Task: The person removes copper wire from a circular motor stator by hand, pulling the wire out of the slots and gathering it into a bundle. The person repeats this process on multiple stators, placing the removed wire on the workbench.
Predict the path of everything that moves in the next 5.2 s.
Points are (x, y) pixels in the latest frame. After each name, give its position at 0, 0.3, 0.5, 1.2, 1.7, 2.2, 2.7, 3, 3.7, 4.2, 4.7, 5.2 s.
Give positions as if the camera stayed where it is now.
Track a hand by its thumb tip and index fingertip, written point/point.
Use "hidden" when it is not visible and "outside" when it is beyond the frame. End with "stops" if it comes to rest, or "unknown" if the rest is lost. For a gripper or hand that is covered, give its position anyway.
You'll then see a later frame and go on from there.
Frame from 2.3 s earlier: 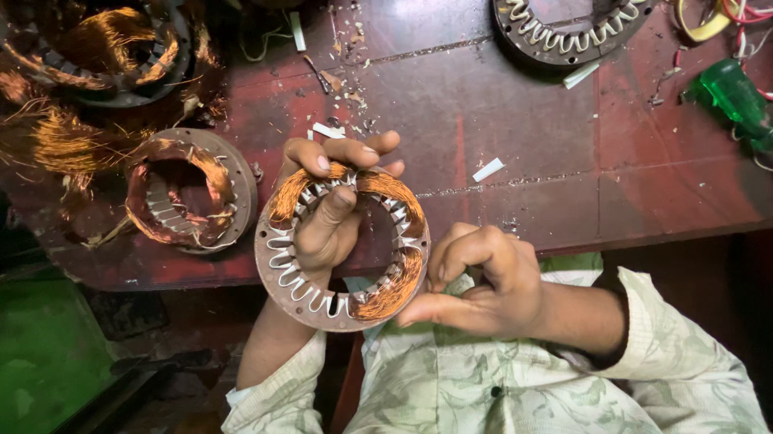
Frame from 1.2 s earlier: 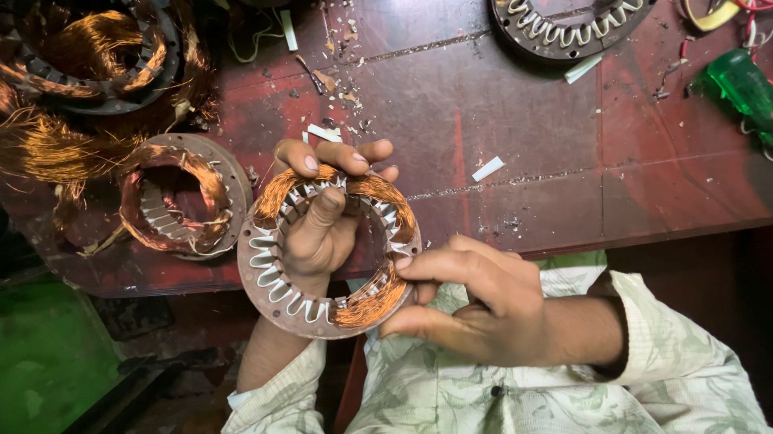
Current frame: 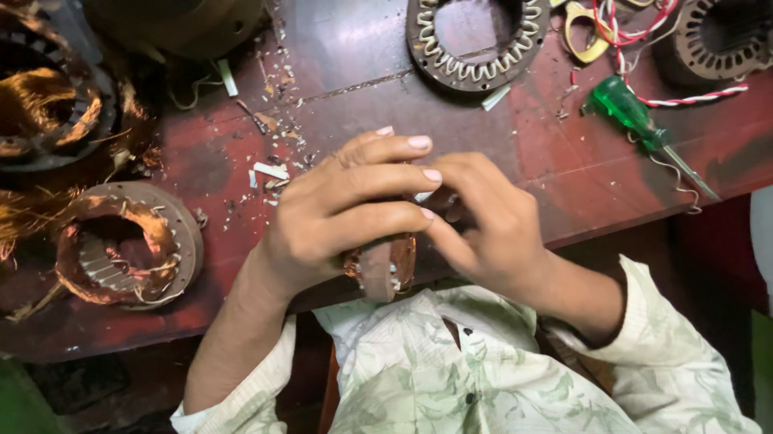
round metal stator with copper windings: (379, 235) (382, 231) (367, 223) (391, 228) (379, 224) (381, 235) (393, 226) (376, 235) (376, 235) (369, 231) (365, 227) (377, 227)
left hand: (418, 234)/(421, 210) (420, 229)/(418, 198) (403, 210)/(399, 171) (421, 219)/(425, 188) (410, 218)/(400, 191) (410, 233)/(405, 204) (418, 231)/(421, 223) (333, 214)/(285, 203) (400, 302)/(328, 249) (393, 309)/(323, 245) (380, 298)/(319, 231) (403, 297)/(333, 234)
right hand: (422, 211)/(431, 175) (411, 202)/(412, 172) (402, 193)/(403, 169) (401, 230)/(418, 202) (406, 196)/(418, 185) (394, 234)/(402, 219) (409, 228)/(429, 201) (410, 234)/(432, 217) (424, 232)/(431, 221) (402, 255)/(410, 237) (399, 246)/(393, 231) (377, 249)/(379, 224)

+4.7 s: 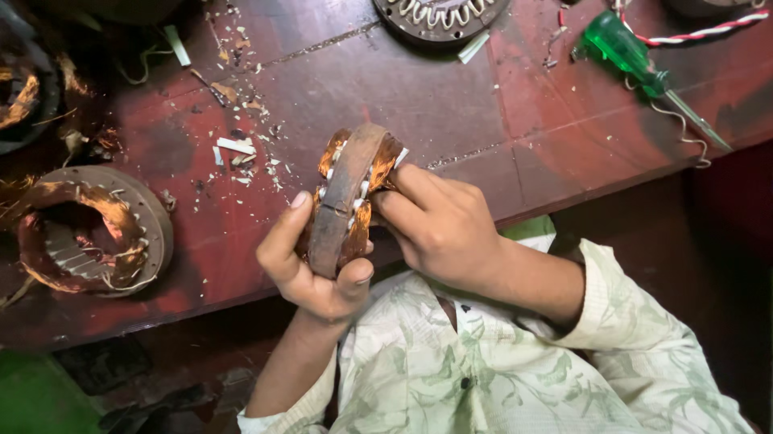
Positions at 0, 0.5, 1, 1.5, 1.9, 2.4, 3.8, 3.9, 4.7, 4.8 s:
round metal stator with copper windings: (348, 200) (362, 199) (376, 180) (427, 145) (417, 152) (422, 144) (407, 175) (411, 172) (358, 178) (345, 182)
copper wire coil bundle: hidden hidden hidden (377, 170) (330, 190) (336, 187) (312, 217) (308, 218) (257, 170) (258, 170)
left hand: (365, 278)/(298, 206) (391, 275)/(313, 209) (360, 278)/(331, 188) (399, 214)/(373, 177) (333, 227)/(320, 208) (344, 252)/(358, 235) (311, 231)/(281, 172) (280, 251)/(247, 165) (383, 201)/(316, 122) (371, 207)/(289, 124)
right hand: (389, 218)/(381, 203) (364, 223)/(363, 195) (390, 271)/(403, 179) (448, 217)/(432, 135) (448, 223)/(429, 142) (458, 201)/(440, 118) (438, 244)/(431, 177) (434, 239)/(432, 187) (415, 177)/(416, 141) (398, 170)/(397, 137)

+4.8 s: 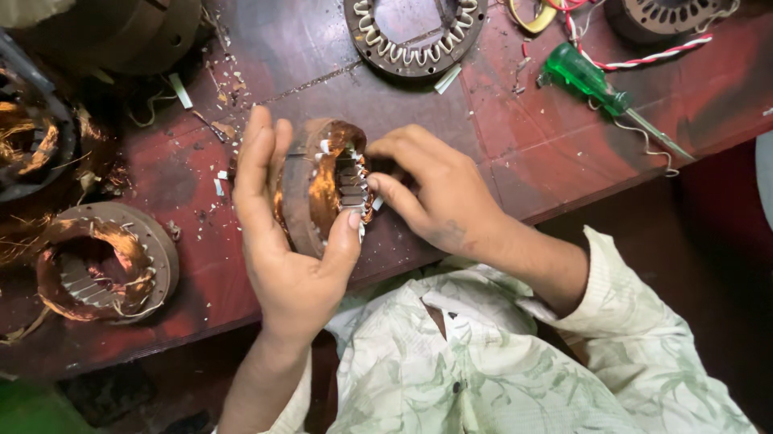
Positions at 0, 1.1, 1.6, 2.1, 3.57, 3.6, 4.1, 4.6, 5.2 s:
round metal stator with copper windings: (322, 189) (340, 206) (333, 204) (331, 205) (345, 214) (345, 214) (361, 212) (356, 209) (364, 205)
copper wire coil bundle: (244, 181) (252, 184) (262, 162) (260, 165) (300, 165) (301, 159) (303, 155) stops
left hand: (348, 212)/(271, 140) (363, 226)/(332, 188) (348, 222)/(320, 191) (351, 218)/(335, 194) (374, 287)/(299, 214) (365, 290)/(300, 212) (386, 288)/(318, 228) (382, 275)/(309, 215) (394, 271)/(318, 213)
right hand: (375, 182)/(372, 152) (374, 183)/(390, 171) (384, 193)/(388, 174) (359, 214)/(358, 180) (389, 236)/(393, 218) (386, 236)/(393, 217) (381, 222)/(385, 211) (389, 232)/(375, 202) (365, 205)/(361, 180)

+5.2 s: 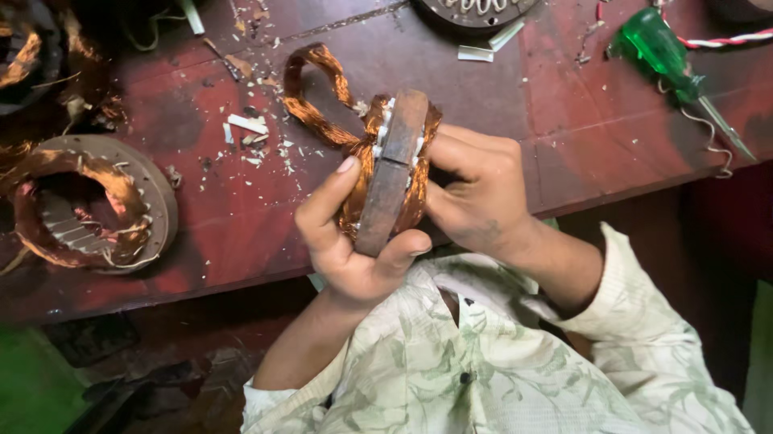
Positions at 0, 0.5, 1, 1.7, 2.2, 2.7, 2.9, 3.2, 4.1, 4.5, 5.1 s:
round metal stator with copper windings: (393, 172) (399, 160) (417, 134) (467, 104) (487, 67) (576, 76) (547, 98) (538, 121) (385, 186) (361, 170) (370, 169)
copper wire coil bundle: (324, 99) (299, 121) (304, 183) (419, 213) (393, 202) (351, 186) (347, 193) (273, 205) (206, 173) (225, 152) (230, 138)
left hand: (420, 252)/(338, 176) (418, 280)/(350, 159) (410, 202)/(366, 160) (373, 248)/(376, 229) (371, 282)/(379, 248) (321, 240)/(254, 161) (358, 248)/(242, 173) (425, 158)/(396, 100) (336, 153)/(378, 71) (365, 236)/(299, 126) (392, 253)/(323, 120)
right hand: (392, 172)/(392, 142) (443, 191)/(437, 145) (467, 170)/(467, 90) (559, 113)/(545, 67) (587, 95)/(585, 23) (715, 121)/(676, 47) (661, 173)/(666, 72) (648, 199)/(658, 92) (375, 276)/(435, 192) (429, 198)/(426, 175) (398, 154)/(410, 130)

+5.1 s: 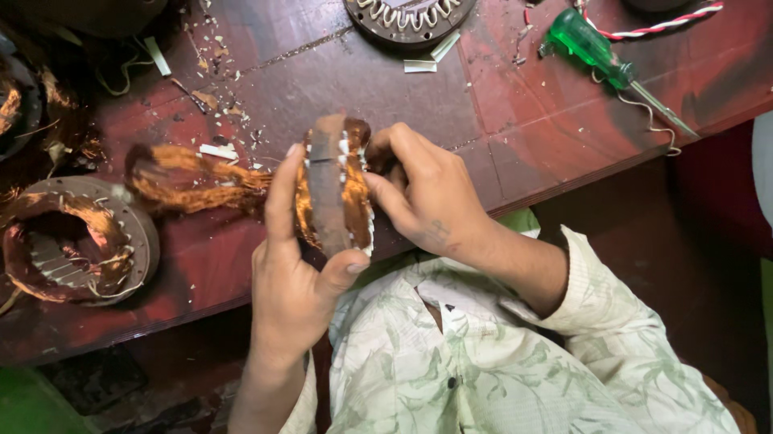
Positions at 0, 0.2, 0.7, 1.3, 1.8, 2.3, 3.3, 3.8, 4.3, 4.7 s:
round metal stator with copper windings: (335, 193) (335, 190) (334, 193) (341, 193) (337, 194) (346, 207) (351, 220) (333, 207) (329, 208) (340, 206)
copper wire coil bundle: (203, 180) (205, 166) (208, 167) (210, 159) (217, 146) (226, 150) (223, 146) (216, 169) (218, 175) (202, 206)
small white insulation strip: hidden hidden hidden hidden (378, 176) (409, 147) (401, 140) stops
small white insulation strip: hidden hidden hidden hidden hidden hidden hidden (419, 127) (407, 96) (407, 96)
left hand: (359, 268)/(290, 153) (353, 267)/(291, 151) (339, 261)/(291, 150) (357, 265)/(301, 150) (357, 268)/(296, 157) (373, 288)/(306, 202) (364, 309)/(335, 225) (362, 285)/(334, 207) (347, 271)/(339, 220) (376, 276)/(340, 212)
right hand: (367, 176)/(374, 152) (377, 173)/(376, 154) (378, 178)/(381, 157) (382, 185)/(384, 171) (388, 185)/(389, 169) (416, 154)/(422, 135) (387, 227)/(386, 209) (435, 145)/(456, 102) (372, 200)/(378, 183) (393, 194)/(398, 182)

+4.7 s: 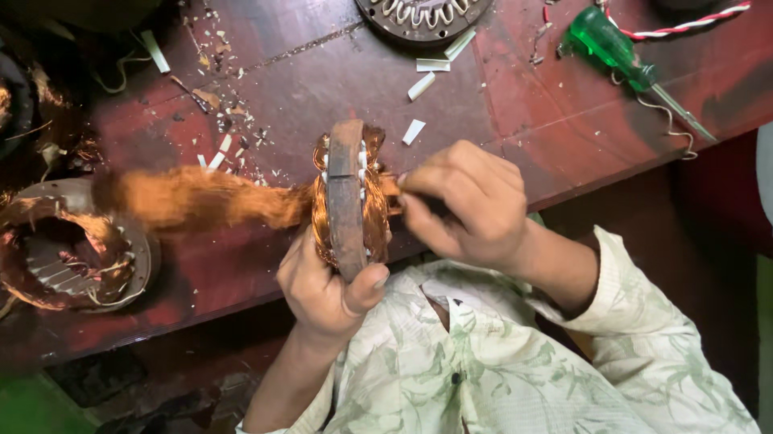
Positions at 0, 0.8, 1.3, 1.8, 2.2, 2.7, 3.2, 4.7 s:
round metal stator with copper windings: (350, 201) (336, 206) (352, 209) (350, 205) (360, 201) (350, 186) (339, 189) (325, 186)
copper wire coil bundle: (211, 200) (226, 132) (240, 124) (237, 152) (212, 196) (219, 165) (225, 126) (430, 171)
left hand: (387, 274)/(350, 207) (355, 289)/(328, 213) (387, 294)/(348, 223) (384, 284)/(308, 245) (404, 284)/(315, 217) (368, 257)/(324, 192) (349, 251)/(314, 186) (298, 239)/(303, 165)
right hand: (405, 189)/(411, 177) (395, 222)/(387, 202) (383, 239)/(374, 213) (389, 243)/(388, 223) (415, 237)/(390, 222) (381, 202)/(379, 165) (430, 187)/(424, 145) (437, 192)/(433, 178)

